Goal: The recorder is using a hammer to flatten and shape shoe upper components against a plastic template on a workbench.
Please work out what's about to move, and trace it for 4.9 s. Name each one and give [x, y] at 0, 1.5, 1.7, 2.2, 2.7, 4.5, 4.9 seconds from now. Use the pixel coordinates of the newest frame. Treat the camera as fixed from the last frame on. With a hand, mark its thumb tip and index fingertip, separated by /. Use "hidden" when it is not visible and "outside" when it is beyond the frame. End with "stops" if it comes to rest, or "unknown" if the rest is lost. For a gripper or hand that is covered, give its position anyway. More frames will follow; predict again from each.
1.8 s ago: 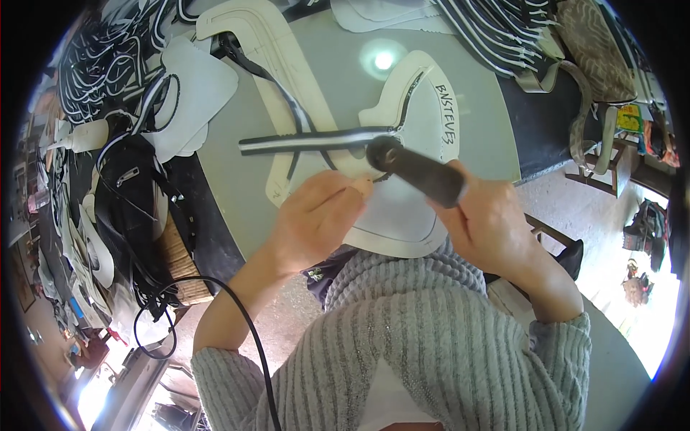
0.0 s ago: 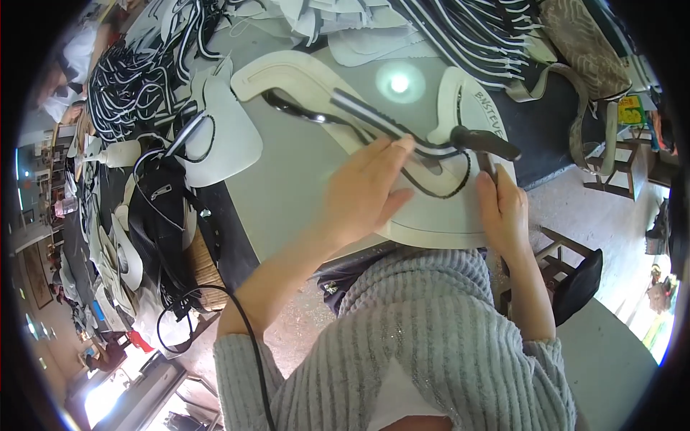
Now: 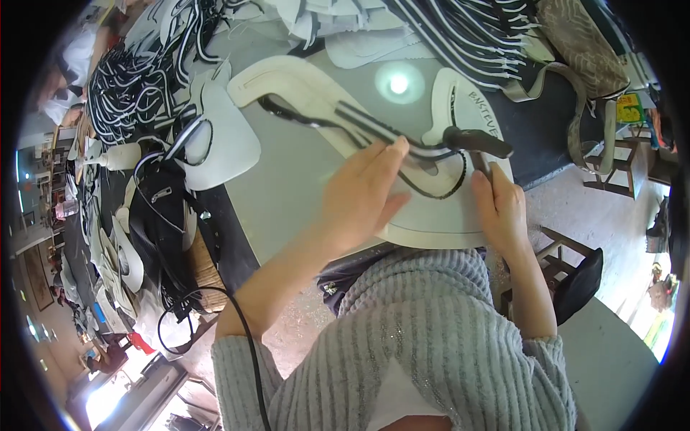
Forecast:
hammer with wooden handle: [482, 165] [435, 116] [420, 114] [415, 192] [413, 205] [376, 222] [385, 213]
cream template marked BNSTEVE3: [405, 172] [333, 197] stops
grey shoe upper with striped straps: [442, 211] [407, 194] [404, 196] [391, 177] stops
left hand: [405, 203]/[401, 149] [160, 199]/[119, 188] [329, 229]/[315, 202] [364, 226]/[362, 216] [353, 225]/[344, 209] [335, 228]/[334, 214] [326, 226]/[323, 208]
right hand: [482, 177]/[488, 186] [432, 127]/[449, 123] [418, 129]/[439, 126] [411, 204]/[437, 197] [409, 218]/[434, 211] [373, 228]/[403, 219] [386, 226]/[407, 216]

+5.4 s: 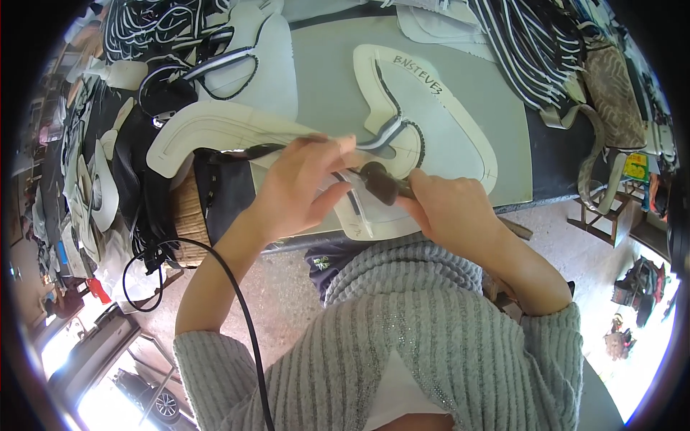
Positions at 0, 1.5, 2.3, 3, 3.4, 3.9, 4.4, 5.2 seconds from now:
hammer with wooden handle: [404, 189] [451, 181] [437, 173] [505, 92] [490, 126] [513, 143] [517, 187] [479, 96]
cream template marked BNSTEVE3: [372, 157] [412, 150] [412, 148] [401, 153] [393, 215] [382, 179] [346, 172] [349, 186]
grey shoe upper with striped straps: [444, 155] [483, 133] [480, 130] [480, 144] [464, 212] [441, 247] [407, 235] [333, 252]
left hand: [343, 183]/[349, 151] [390, 174]/[400, 152] [379, 172]/[383, 149] [328, 187]/[352, 133] [345, 238]/[375, 196] [344, 185]/[349, 143] [298, 122]/[277, 105] [359, 162]/[364, 128]
right hand: [398, 198]/[426, 194] [447, 187]/[470, 192] [432, 183]/[459, 181] [498, 98]/[510, 102] [482, 135]/[493, 147] [492, 154]/[500, 159] [474, 187]/[495, 187] [444, 106]/[453, 109]

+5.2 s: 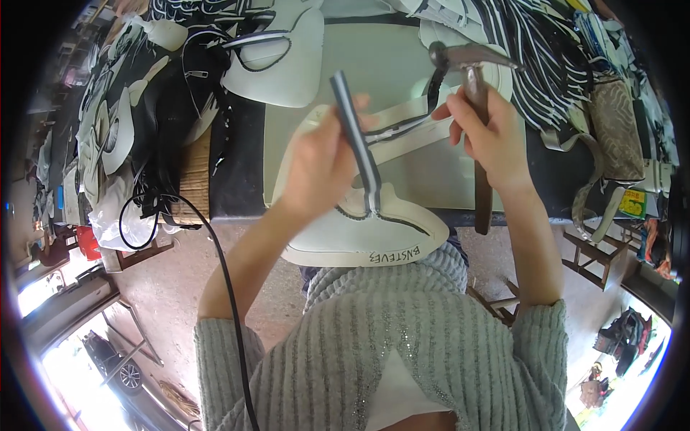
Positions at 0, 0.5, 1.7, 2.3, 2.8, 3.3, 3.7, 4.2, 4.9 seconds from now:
hammer with wooden handle: [475, 95] [396, 105] [392, 95] [388, 95] [395, 97] [398, 123] [412, 119] [391, 110] [415, 132]
cream template marked BNSTEVE3: [347, 167] [367, 154] stops
grey shoe upper with striped straps: [321, 224] [313, 207] stops
left hand: [359, 143]/[368, 113] [423, 197]/[443, 180] [363, 142]/[363, 113] [362, 140]/[371, 123] [363, 146]/[371, 132] [365, 154]/[374, 137] [363, 150]/[373, 133] [355, 140]/[363, 126] [361, 153]/[373, 129]
right hand: [443, 100]/[451, 105] [394, 129]/[399, 111] [397, 121]/[400, 106] [402, 123]/[404, 103] [412, 124]/[411, 107] [404, 132]/[397, 119] [409, 135]/[403, 119] [398, 127]/[394, 112] [409, 141]/[435, 142]

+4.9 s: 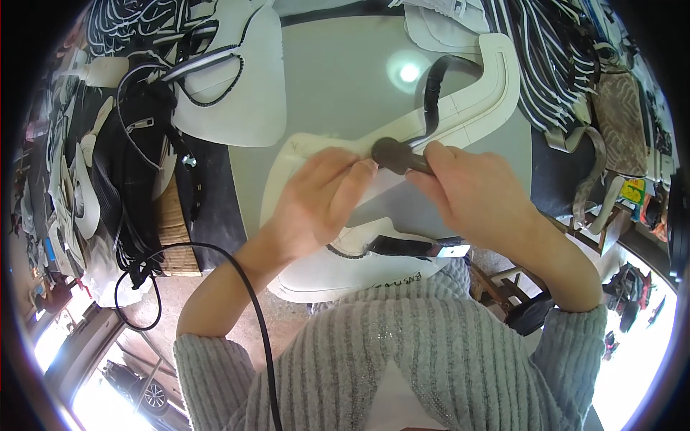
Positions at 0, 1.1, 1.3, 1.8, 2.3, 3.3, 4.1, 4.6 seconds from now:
hammer with wooden handle: [418, 164] [419, 175] [421, 175] [410, 181] [426, 163] [405, 179] [397, 173] [385, 174]
left hand: [356, 188]/[368, 164] [344, 174]/[347, 156] [342, 178]/[345, 158] [342, 178]/[348, 162] [334, 181]/[341, 165] [329, 178]/[329, 153] [316, 176]/[310, 152] [320, 179]/[320, 163]
right hand: [413, 178]/[441, 173] [408, 186]/[438, 182] [409, 185]/[439, 182] [403, 189]/[434, 188] [404, 182]/[436, 180] [397, 192]/[426, 188] [387, 188]/[418, 184] [378, 180]/[410, 176]

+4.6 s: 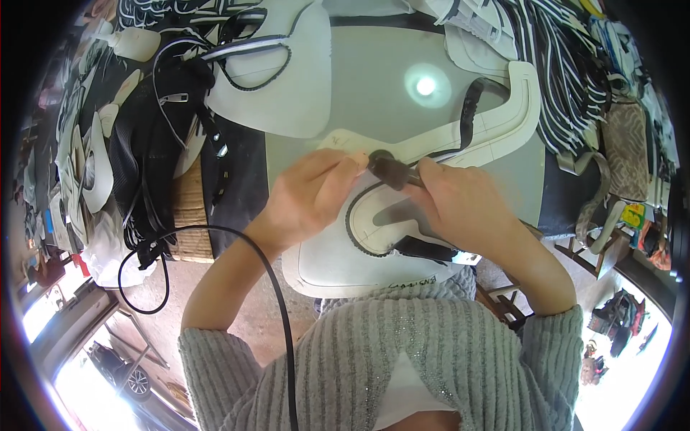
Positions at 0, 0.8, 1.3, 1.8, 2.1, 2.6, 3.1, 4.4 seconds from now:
hammer with wooden handle: [414, 178] [400, 170] [391, 162] [466, 143] [440, 173] [478, 145] [463, 147] [422, 135]
left hand: [350, 177]/[357, 161] [347, 176]/[341, 158] [343, 177]/[321, 146] [337, 178]/[317, 142] [337, 175]/[329, 143] [393, 176]/[395, 136] [377, 174]/[383, 139] [351, 184]/[380, 158]
right hand: [408, 182]/[437, 182] [395, 183]/[426, 180] [385, 176]/[419, 174] [429, 158]/[465, 167] [433, 184]/[463, 187] [465, 152]/[481, 167] [446, 165]/[454, 162] [415, 153]/[426, 145]

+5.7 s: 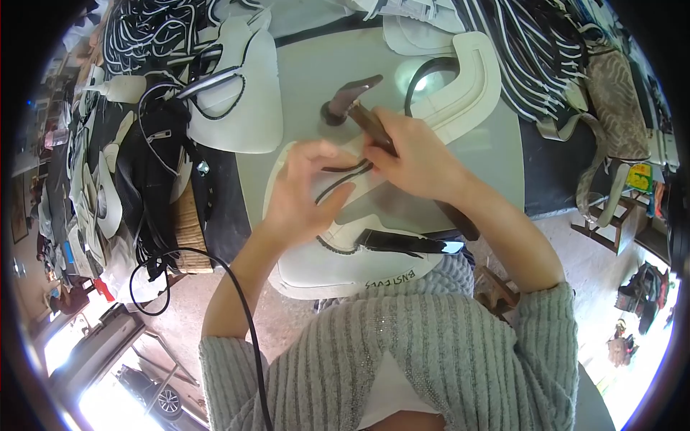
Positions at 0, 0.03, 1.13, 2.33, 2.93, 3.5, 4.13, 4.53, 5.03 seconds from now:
hammer with wooden handle: [373, 128] [372, 128] [373, 129] [500, 158] [461, 232] [418, 176] [497, 142] [460, 153] [468, 157]
cream template marked BNSTEVE3: [354, 191] [354, 191] [354, 191] [354, 191] [340, 187] [319, 142] [276, 176] [276, 176] [345, 132]
grey shoe upper with striped straps: [310, 258] [310, 258] [310, 258] [310, 258] [297, 250] [264, 233] [251, 119] [260, 82] [240, 86]
left hand: [346, 187]/[334, 154] [346, 186]/[336, 155] [346, 177]/[355, 149] [374, 179]/[381, 122] [339, 140]/[337, 83] [265, 71]/[221, 35] [118, 62]/[102, 52] [207, 90]/[168, 73] [345, 154]/[357, 73]
right hand: [371, 150]/[378, 141] [372, 150]/[378, 141] [367, 147]/[375, 139] [477, 167]/[480, 169] [432, 254]/[448, 227] [392, 211]/[401, 170] [462, 160]/[476, 154] [427, 169]/[442, 167] [438, 167]/[451, 168]

